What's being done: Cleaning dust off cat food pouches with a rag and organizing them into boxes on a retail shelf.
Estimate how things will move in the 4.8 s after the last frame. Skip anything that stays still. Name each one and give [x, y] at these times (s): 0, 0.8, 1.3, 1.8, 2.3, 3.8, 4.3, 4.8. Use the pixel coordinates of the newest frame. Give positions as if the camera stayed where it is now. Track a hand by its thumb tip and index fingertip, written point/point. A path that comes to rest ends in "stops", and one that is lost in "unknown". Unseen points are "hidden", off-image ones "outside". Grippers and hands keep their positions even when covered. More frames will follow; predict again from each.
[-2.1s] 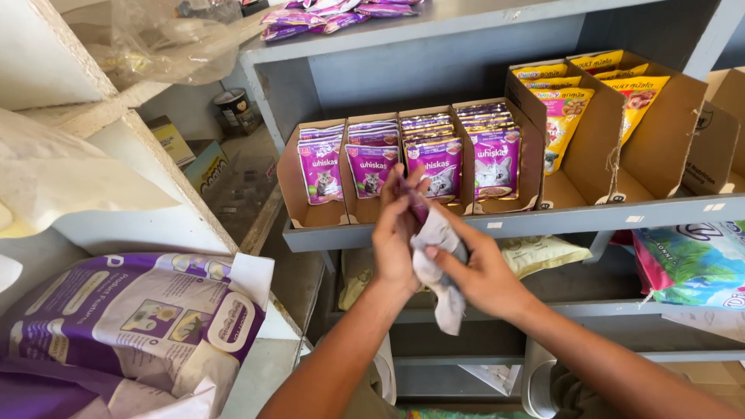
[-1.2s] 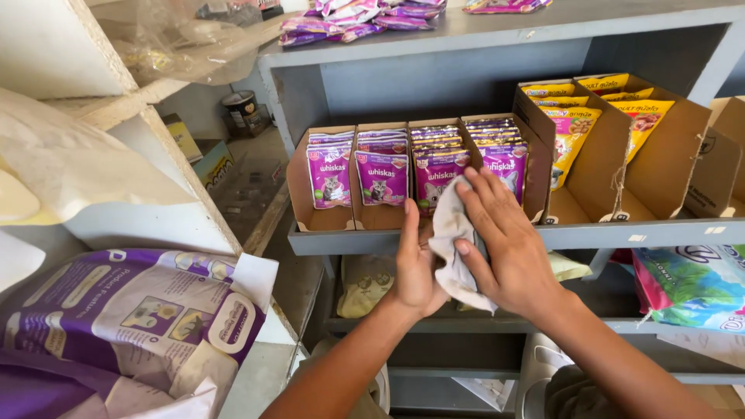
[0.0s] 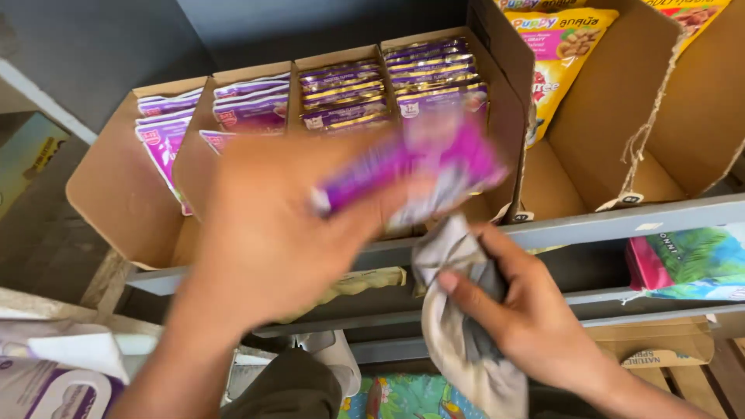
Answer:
grey-white rag: [466, 314] [410, 340] [445, 287] [540, 278] [554, 283] [586, 322] [582, 321] [474, 305]
purple Whiskas pouch: [425, 169] [448, 131] [476, 131] [489, 137] [473, 153] stops
left hand: [424, 191]/[424, 141] [440, 123]/[424, 102] [427, 121]/[443, 95] [437, 114]/[438, 84] [481, 120]/[508, 52] outside unknown
right hand: [451, 283]/[442, 246] [436, 352]/[408, 328] [438, 301]/[452, 260] [422, 280]/[415, 232] [441, 277]/[441, 252] [435, 312]/[427, 242] [446, 298]/[437, 228] [452, 266]/[446, 218]

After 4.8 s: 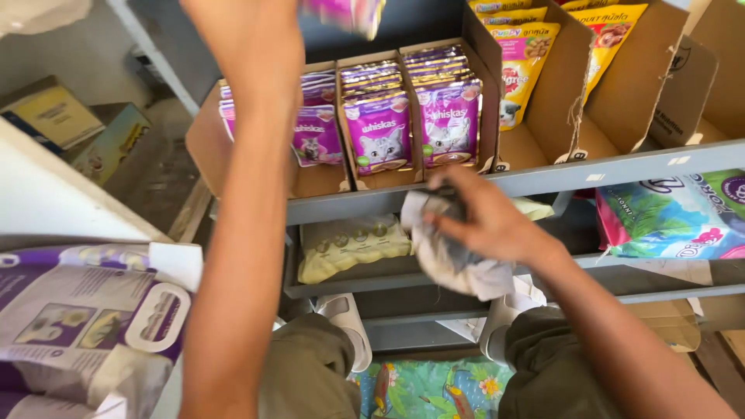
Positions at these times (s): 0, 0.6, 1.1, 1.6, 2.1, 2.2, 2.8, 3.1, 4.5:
grey-white rag: [452, 247] [553, 154] [460, 193] [458, 246] [488, 267] [488, 229] [375, 258] [372, 244] [394, 243]
purple Whiskas pouch: hidden [385, 184] [380, 219] [372, 212] [424, 275] [427, 268] [370, 219] [343, 195] [379, 179]
right hand: [435, 217]/[430, 183] [623, 106]/[566, 90] [517, 181]/[511, 149] [458, 184]/[443, 177] [466, 230]/[460, 226] [487, 192]/[480, 185] [354, 318]/[345, 251] [365, 289]/[353, 218] [375, 284]/[367, 228]

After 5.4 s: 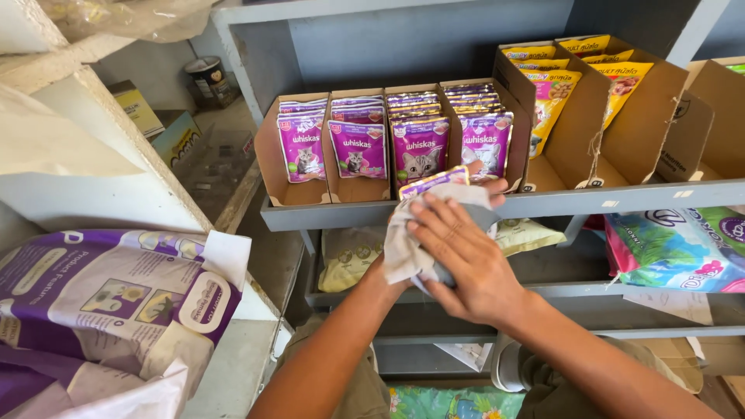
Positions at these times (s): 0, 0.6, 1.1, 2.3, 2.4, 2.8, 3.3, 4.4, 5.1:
grey-white rag: [428, 233] [453, 207] [433, 229] [440, 213] [440, 212] [432, 227] [409, 236] [429, 219] [419, 234]
purple Whiskas pouch: [435, 184] [419, 204] [437, 183] [409, 197] [407, 199] [429, 179] [431, 177] [424, 173] [447, 179]
left hand: [428, 184]/[460, 173] [439, 207]/[469, 147] [424, 184]/[466, 156] [429, 194]/[460, 151] [428, 195]/[459, 153] [424, 197]/[454, 158] [424, 186]/[469, 167] [405, 176]/[445, 158] [407, 174]/[459, 161]
right hand: [424, 256]/[418, 210] [435, 233]/[431, 187] [425, 245]/[418, 201] [426, 243]/[419, 195] [431, 235]/[425, 188] [432, 244]/[425, 198] [415, 254]/[405, 207] [426, 246]/[415, 201] [417, 255]/[406, 213]

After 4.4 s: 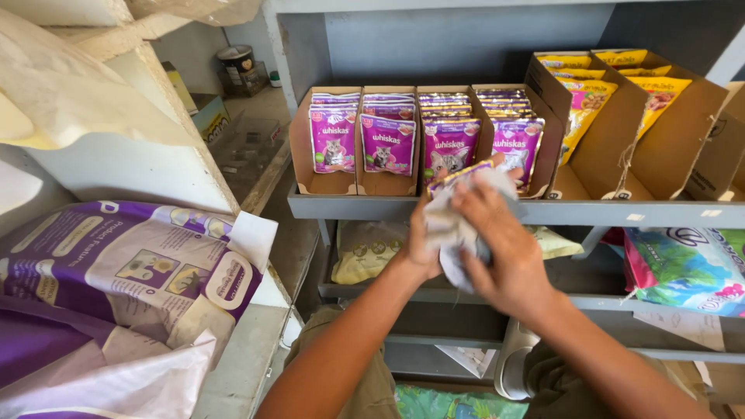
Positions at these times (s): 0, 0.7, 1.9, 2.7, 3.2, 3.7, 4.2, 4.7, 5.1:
grey-white rag: [463, 221] [452, 235] [478, 219] [489, 216] [466, 234] [465, 230] [482, 214] [457, 244] [456, 245]
purple Whiskas pouch: [456, 178] [479, 186] [461, 277] [446, 222] [455, 190] [458, 222] [460, 251] [453, 188] [452, 185]
left hand: [438, 180]/[478, 166] [440, 177]/[492, 169] [451, 188]/[491, 178] [413, 163]/[482, 168] [428, 181]/[490, 170] [448, 195]/[487, 175] [439, 182]/[493, 184] [426, 171]/[473, 164] [421, 165]/[472, 146]
right hand: [458, 247]/[452, 203] [449, 255]/[442, 213] [464, 244]/[457, 203] [473, 230]/[473, 192] [466, 244]/[459, 208] [464, 247]/[457, 207] [476, 235]/[469, 196] [463, 250]/[454, 210] [455, 255]/[441, 221]

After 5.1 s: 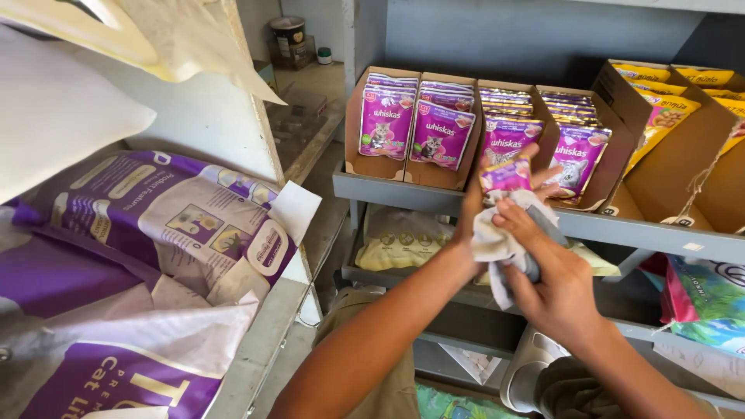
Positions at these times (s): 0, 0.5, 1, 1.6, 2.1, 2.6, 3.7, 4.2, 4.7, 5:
grey-white rag: [510, 242] [497, 244] [513, 222] [506, 233] [516, 227] [516, 239] [503, 248] [503, 241] [510, 232] [510, 238]
purple Whiskas pouch: [506, 182] [492, 182] [501, 181] [512, 180] [517, 174] [493, 191] [493, 180] [491, 179] [475, 181] [463, 181]
left hand: [480, 156]/[533, 145] [459, 148]/[539, 155] [481, 165]/[536, 149] [482, 157]/[541, 150] [487, 155]/[553, 160] [460, 149]/[542, 161] [471, 133]/[547, 138] [454, 148]/[526, 135] [453, 164]/[481, 114] [439, 165]/[465, 109]
right hand: [506, 252]/[499, 216] [498, 256]/[489, 219] [516, 239]/[511, 197] [511, 245]/[510, 200] [506, 246]/[502, 198] [515, 243]/[517, 199] [502, 260]/[494, 215] [493, 257]/[484, 215] [509, 262]/[510, 204] [502, 268]/[500, 212]

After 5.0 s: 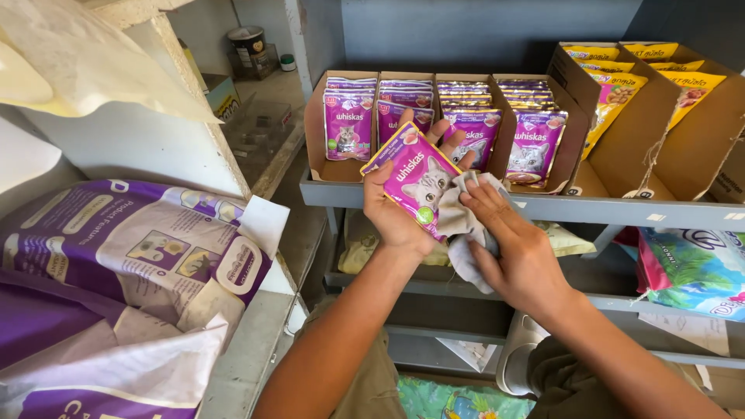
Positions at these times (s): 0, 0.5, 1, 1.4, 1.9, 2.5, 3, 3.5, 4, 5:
grey-white rag: [469, 230] [452, 253] [462, 241] [446, 259] [469, 235] [484, 251] [469, 220] [460, 237] [488, 214] [473, 222]
purple Whiskas pouch: [417, 180] [417, 180] [421, 180] [423, 182] [423, 181] [425, 187] [454, 175] [475, 178] hidden hidden
left hand: [391, 166]/[411, 109] [387, 166]/[411, 111] [394, 167]/[417, 111] [398, 165]/[421, 110] [399, 168]/[421, 114] [386, 155]/[424, 111] [424, 146]/[485, 143] [457, 171]/[503, 154] [457, 178]/[496, 154] [464, 176]/[517, 153]
right hand: [466, 261]/[455, 207] [461, 273]/[450, 218] [464, 271]/[452, 216] [457, 277]/[447, 221] [468, 270]/[454, 218] [489, 259]/[481, 209] [470, 246]/[463, 192] [467, 252]/[459, 201] [477, 236]/[471, 190] [466, 247]/[459, 197]

